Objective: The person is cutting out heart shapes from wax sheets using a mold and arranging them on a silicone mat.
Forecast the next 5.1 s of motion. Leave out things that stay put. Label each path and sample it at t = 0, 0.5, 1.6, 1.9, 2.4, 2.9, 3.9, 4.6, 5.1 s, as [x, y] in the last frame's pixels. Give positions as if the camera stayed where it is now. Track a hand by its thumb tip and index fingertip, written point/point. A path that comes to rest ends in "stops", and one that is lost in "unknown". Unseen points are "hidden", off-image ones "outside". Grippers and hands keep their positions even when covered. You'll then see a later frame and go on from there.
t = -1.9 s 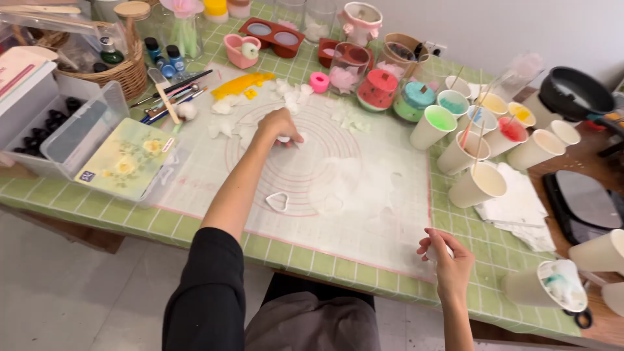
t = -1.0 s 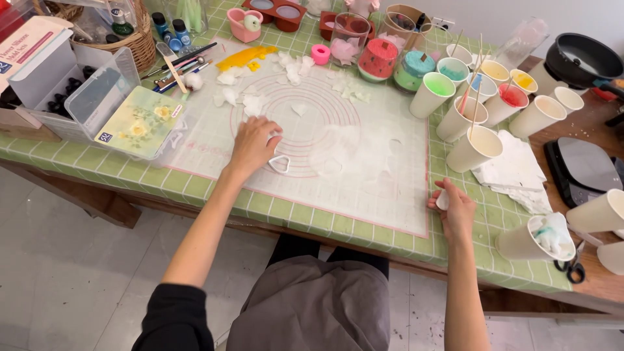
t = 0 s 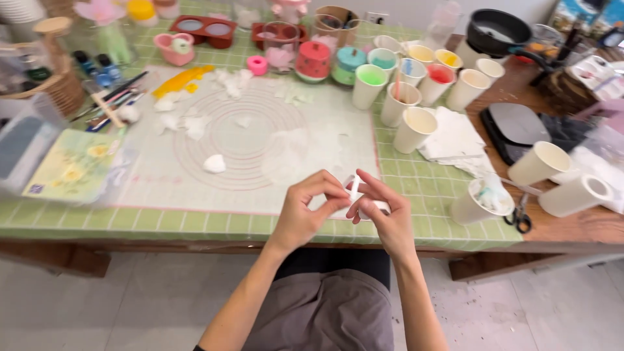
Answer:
white heart-shaped outline cutter: [354, 189] [392, 206] [377, 164] [388, 170] [437, 182] [454, 206] [495, 207] [477, 201] [444, 183]
white concave petal mold half: [378, 207] [413, 221] [394, 176] [406, 181] [452, 199] [472, 220] [490, 222] [471, 215] [449, 208]
left hand: [345, 203]/[346, 198] [389, 221]/[388, 218] [365, 169]/[375, 164] [378, 175]/[383, 172] [427, 186]/[430, 188] [449, 201]/[452, 203] [448, 197]/[440, 192] [427, 179]/[435, 187] [442, 193]/[446, 160]
right hand: [360, 200]/[361, 171] [387, 224]/[397, 191] [370, 181]/[381, 148] [381, 183]/[396, 153] [427, 199]/[445, 172] [448, 217]/[465, 191] [519, 211]/[497, 186] [501, 200]/[472, 181] [460, 191]/[440, 180]

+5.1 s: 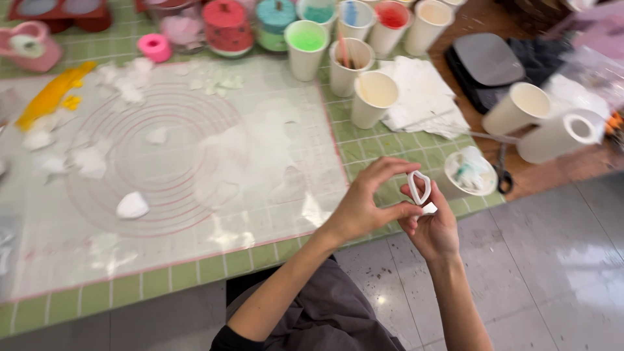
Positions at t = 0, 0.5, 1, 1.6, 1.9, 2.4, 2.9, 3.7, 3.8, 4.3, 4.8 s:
white heart-shaped outline cutter: [419, 187] [255, 151] [260, 122] [282, 110] [282, 110] [285, 110] stops
white concave petal mold half: [429, 209] [362, 203] [352, 156] hidden hidden hidden hidden hidden hidden hidden hidden
left hand: [419, 219]/[418, 171] [269, 167]/[255, 133] [267, 134]/[260, 103] [283, 121]/[284, 96] [285, 124]/[284, 99] [286, 120]/[281, 104] [284, 117]/[278, 105] [286, 117]/[275, 103] [281, 117]/[277, 107] [280, 120]/[276, 108] [284, 122]/[277, 108]
right hand: [440, 186]/[415, 174] [363, 180]/[347, 182] [334, 148]/[329, 144] [302, 119]/[294, 108] [296, 115]/[294, 106] [289, 118]/[295, 107] [290, 117]/[300, 115] [289, 115]/[293, 104] [301, 112]/[301, 103] [313, 132]/[306, 119] [302, 146]/[306, 120]

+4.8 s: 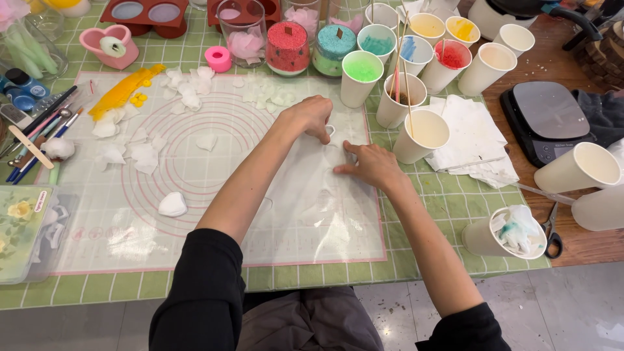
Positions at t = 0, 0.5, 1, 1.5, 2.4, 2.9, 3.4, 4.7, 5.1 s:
white heart-shaped outline cutter: [329, 130] [329, 130] [328, 127] [323, 122] [277, 198] [188, 241] [176, 257] stops
white concave petal mold half: hidden hidden hidden hidden hidden [319, 228] [319, 235] [320, 205] [311, 213]
thin translucent wax heart: hidden hidden hidden [322, 131] [298, 195] [302, 219] [298, 223] [317, 206] [309, 213]
left hand: [322, 143]/[317, 128] [322, 143]/[316, 128] [324, 131]/[320, 125] [324, 115]/[322, 120] [278, 183]/[285, 185] [217, 241]/[209, 236] [287, 224]/[285, 218] [308, 212]/[305, 211] [297, 211]/[290, 209]
right hand: [337, 170]/[345, 144] [336, 192]/[347, 143] [336, 193]/[346, 144] [338, 186]/[346, 144] [305, 203]/[307, 200] [309, 214]/[304, 225] [313, 211]/[306, 227] [322, 212]/[323, 185] [315, 220]/[313, 193]

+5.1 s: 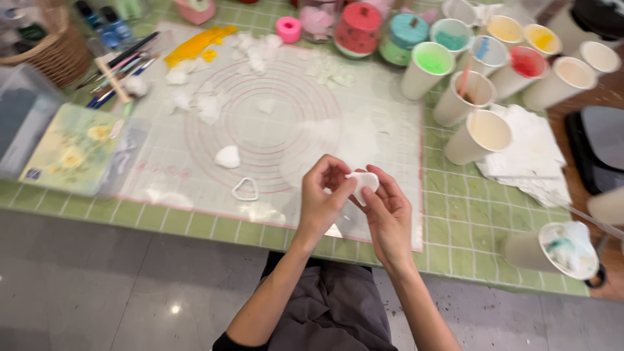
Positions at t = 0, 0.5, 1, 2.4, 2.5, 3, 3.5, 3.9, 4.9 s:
white concave petal mold half: [364, 184] [347, 183] [358, 181] [386, 177] [388, 180] [391, 213] [392, 220] [392, 218] [412, 208]
white domed petal mold half: [228, 156] [228, 156] [226, 142] [377, 186] [380, 189] [391, 203] [390, 210] [392, 206] [411, 198]
thin translucent wax heart: [363, 183] [347, 183] [358, 181] hidden hidden hidden hidden hidden hidden
left hand: [352, 178]/[347, 176] [272, 164]/[270, 151] [234, 152]/[224, 136] [379, 198]/[372, 171] [380, 199]/[371, 168] [382, 229]/[385, 192] [374, 215]/[382, 202] [384, 222]/[387, 196] [399, 211]/[405, 191]
right hand: [367, 191]/[369, 166] [361, 183]/[350, 164] [379, 179]/[366, 162] [402, 191]/[391, 169] [409, 193]/[394, 173] [392, 222]/[399, 197] [385, 221]/[394, 207] [390, 224]/[397, 203] [431, 217]/[423, 186]

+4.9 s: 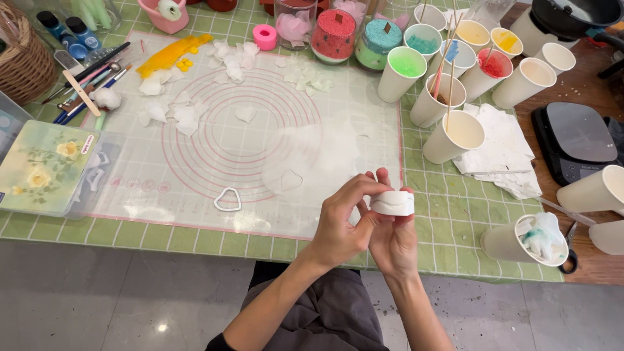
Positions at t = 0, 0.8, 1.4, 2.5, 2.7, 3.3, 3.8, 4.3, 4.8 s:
white concave petal mold half: [394, 209] [396, 220] [387, 214] [379, 182] [376, 184] [383, 186] [384, 192] [388, 194] [392, 198]
white domed petal mold half: [392, 199] [395, 207] [389, 202] [369, 185] [366, 188] [371, 188] [365, 183] [336, 187] [358, 213]
left hand: [382, 212]/[386, 192] [389, 220]/[390, 195] [394, 226]/[393, 187] [382, 198]/[376, 175] [370, 187]/[367, 173] [384, 205]/[375, 173] [370, 198]/[369, 173] [359, 184]/[362, 179] [390, 223]/[386, 202]
right hand: [412, 215]/[403, 186] [397, 230]/[399, 170] [403, 228]/[388, 193] [390, 191]/[371, 179] [385, 194]/[366, 181] [387, 198]/[379, 175] [392, 196]/[378, 176] [407, 209]/[383, 176] [404, 208]/[386, 184]

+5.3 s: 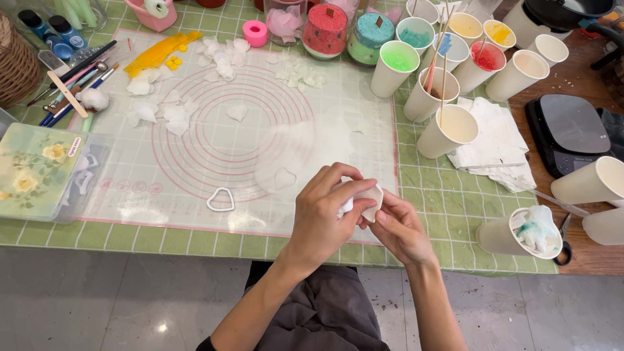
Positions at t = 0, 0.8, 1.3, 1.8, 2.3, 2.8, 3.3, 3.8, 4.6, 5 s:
white concave petal mold half: [371, 202] [371, 210] [376, 214] [393, 231] [395, 214] [407, 214] hidden hidden hidden hidden
white domed petal mold half: [346, 206] [343, 208] [343, 207] [326, 187] [338, 190] [331, 194] [328, 193] stops
thin translucent wax heart: [369, 201] [371, 208] [374, 198] [364, 193] [377, 195] [372, 189] [360, 190] stops
left hand: [372, 203]/[371, 180] [366, 205]/[368, 198] [372, 210]/[370, 205] [359, 187]/[356, 181] [370, 194]/[368, 175] [367, 197]/[360, 194] [364, 192]/[349, 198] [364, 197]/[354, 201] stops
right hand: [384, 213]/[364, 187] [388, 196]/[380, 221] [383, 189]/[363, 197] [386, 199]/[378, 205] [369, 207]/[363, 205] [382, 198]/[379, 192] [364, 205]/[373, 192] [365, 206]/[374, 196] [367, 206]/[373, 197] [366, 208]/[376, 193]

